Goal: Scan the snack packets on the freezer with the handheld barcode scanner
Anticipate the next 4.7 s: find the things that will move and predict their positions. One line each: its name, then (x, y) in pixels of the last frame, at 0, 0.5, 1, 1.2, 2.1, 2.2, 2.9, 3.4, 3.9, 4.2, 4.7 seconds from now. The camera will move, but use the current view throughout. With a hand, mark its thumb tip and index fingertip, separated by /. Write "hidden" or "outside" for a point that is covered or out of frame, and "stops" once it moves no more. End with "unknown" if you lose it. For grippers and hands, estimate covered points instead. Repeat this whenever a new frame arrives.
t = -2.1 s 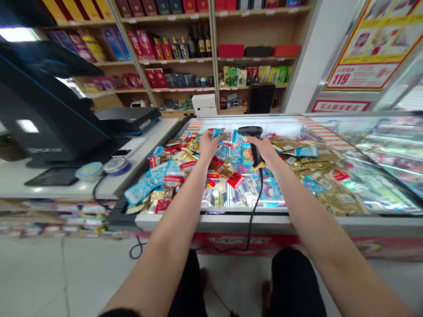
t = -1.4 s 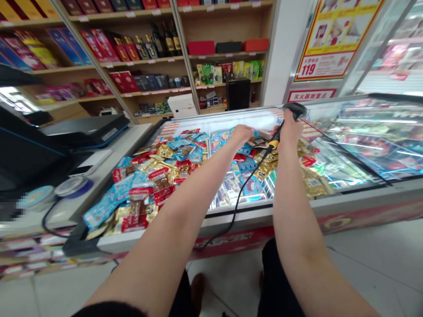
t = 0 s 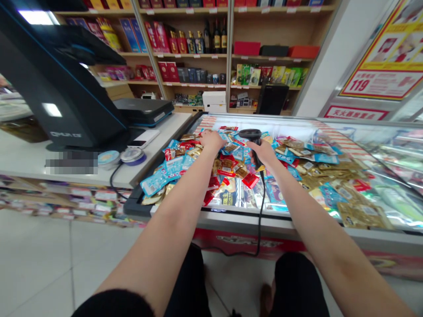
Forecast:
black handheld barcode scanner: (254, 144) (256, 145) (259, 143) (260, 141) (254, 146) (255, 146) (257, 146) (267, 143) (326, 137) (328, 144) (298, 136)
light blue snack packet: (224, 138) (225, 136) (224, 129) (230, 127) (227, 132) (227, 131) (226, 132) (232, 133) (291, 134) (289, 159) (289, 159)
left hand: (226, 142)/(215, 135) (222, 138)/(215, 133) (216, 129)/(216, 120) (223, 125)/(224, 119) (228, 133)/(227, 133) (227, 132)/(227, 132) (227, 132)/(226, 131) (233, 133)/(231, 133) (285, 138)/(285, 136) (285, 150)/(285, 141) (234, 148)/(230, 145)
right hand: (245, 144)/(250, 147) (246, 144)/(252, 146) (250, 142)/(256, 145) (252, 141)/(258, 144) (245, 149)/(251, 150) (246, 149)/(251, 151) (249, 150)/(255, 154) (260, 140)/(263, 145) (323, 128)/(321, 137) (326, 136)/(324, 143) (294, 130)/(294, 137)

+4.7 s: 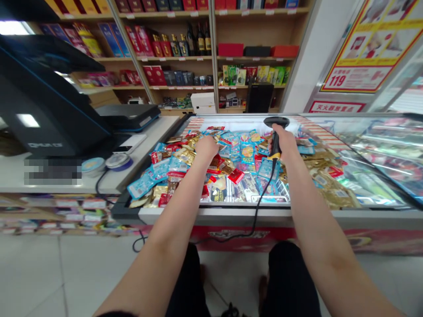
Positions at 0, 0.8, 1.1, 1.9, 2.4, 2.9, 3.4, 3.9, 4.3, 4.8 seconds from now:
black handheld barcode scanner: (276, 131) (240, 140) (235, 143) (237, 144) (238, 144) (243, 145) (248, 148) (244, 146) (246, 145) (260, 141)
blue and brown snack packet: hidden (213, 139) (210, 138) (212, 138) (213, 137) (212, 137) (217, 140) (217, 140) (221, 139) (231, 136)
left hand: (220, 147)/(216, 144) (213, 142)/(209, 141) (210, 141)/(206, 140) (210, 141)/(207, 139) (210, 141)/(207, 140) (211, 140)/(208, 138) (213, 142)/(210, 140) (215, 143)/(212, 142) (219, 144)/(215, 143) (229, 139)/(222, 139)
right hand: (272, 126)/(273, 133) (233, 137)/(239, 142) (229, 144)/(234, 152) (231, 145)/(235, 152) (231, 144)/(235, 152) (236, 143)/(240, 152) (241, 145)/(244, 152) (237, 144)/(240, 150) (239, 142)/(243, 148) (253, 137)/(256, 143)

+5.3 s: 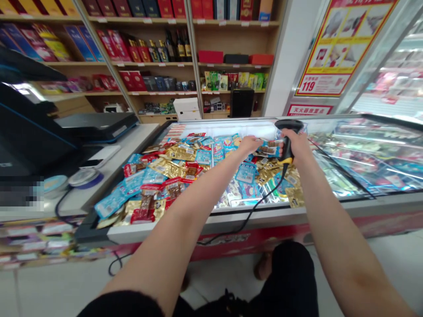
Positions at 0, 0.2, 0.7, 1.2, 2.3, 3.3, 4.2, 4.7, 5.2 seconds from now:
black handheld barcode scanner: (288, 136) (283, 141) (246, 140) (208, 150) (212, 147) (229, 150) (282, 145) (236, 144) (202, 155)
blue and brown snack packet: (248, 148) (265, 150) hidden hidden hidden hidden hidden hidden hidden
gold snack packet: hidden hidden hidden (179, 151) (185, 147) (201, 150) (258, 165) stops
right hand: (281, 131)/(283, 136) (277, 139)/(280, 143) (241, 138)/(242, 142) (203, 148)/(206, 155) (206, 149)/(211, 155) (222, 151)/(228, 155) (273, 144)/(278, 147) (230, 145)/(235, 149) (196, 155)/(199, 160)

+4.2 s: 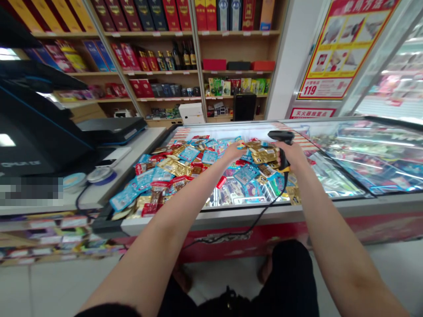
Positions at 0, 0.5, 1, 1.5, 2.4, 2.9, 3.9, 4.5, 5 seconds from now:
black handheld barcode scanner: (282, 144) (239, 144) (207, 154) (210, 151) (218, 147) (226, 147) (231, 146) (236, 145) (284, 135)
light blue snack packet: hidden hidden (190, 153) (189, 147) (206, 151) (213, 151) (218, 151) (220, 150) (263, 146)
right hand: (274, 144)/(278, 147) (233, 145)/(237, 149) (202, 155)/(204, 159) (205, 149)/(208, 154) (214, 143)/(215, 149) (222, 143)/(223, 149) (224, 142)/(226, 147) (231, 143)/(233, 147) (277, 133)/(280, 136)

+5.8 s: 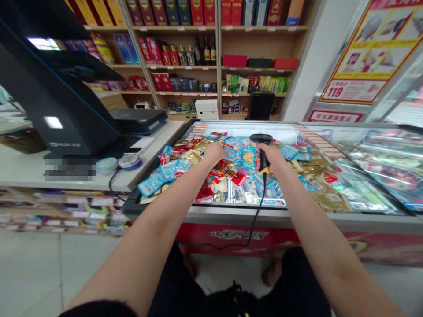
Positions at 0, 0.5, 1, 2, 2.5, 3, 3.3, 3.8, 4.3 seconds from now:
black handheld barcode scanner: (262, 147) (246, 152) (247, 152) (236, 152) (262, 147) (317, 142) (297, 144) (248, 148) (237, 152)
light blue snack packet: (231, 154) (232, 153) (225, 150) (210, 141) (232, 138) (295, 147) stops
right hand: (256, 146)/(259, 149) (239, 153)/(242, 155) (239, 152)/(244, 154) (229, 155)/(232, 158) (255, 147)/(258, 151) (307, 140)/(312, 144) (288, 144)/(292, 147) (240, 149)/(245, 152) (230, 154)/(235, 156)

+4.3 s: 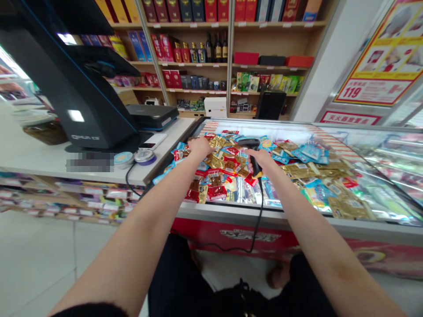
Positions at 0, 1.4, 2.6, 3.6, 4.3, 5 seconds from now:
black handheld barcode scanner: (251, 151) (253, 153) (264, 153) (350, 154) (278, 146) (253, 152)
gold snack packet: (217, 143) (232, 136) (237, 139) (308, 146) stops
left hand: (216, 151)/(204, 144) (226, 137)/(221, 138) (232, 139)/(227, 139) (289, 147)/(287, 144) (223, 148)/(223, 145) (206, 153)/(205, 148)
right hand: (244, 152)/(250, 155) (246, 156)/(253, 161) (255, 156)/(261, 159) (336, 153)/(343, 155) (267, 148)/(275, 151) (245, 154)/(251, 157)

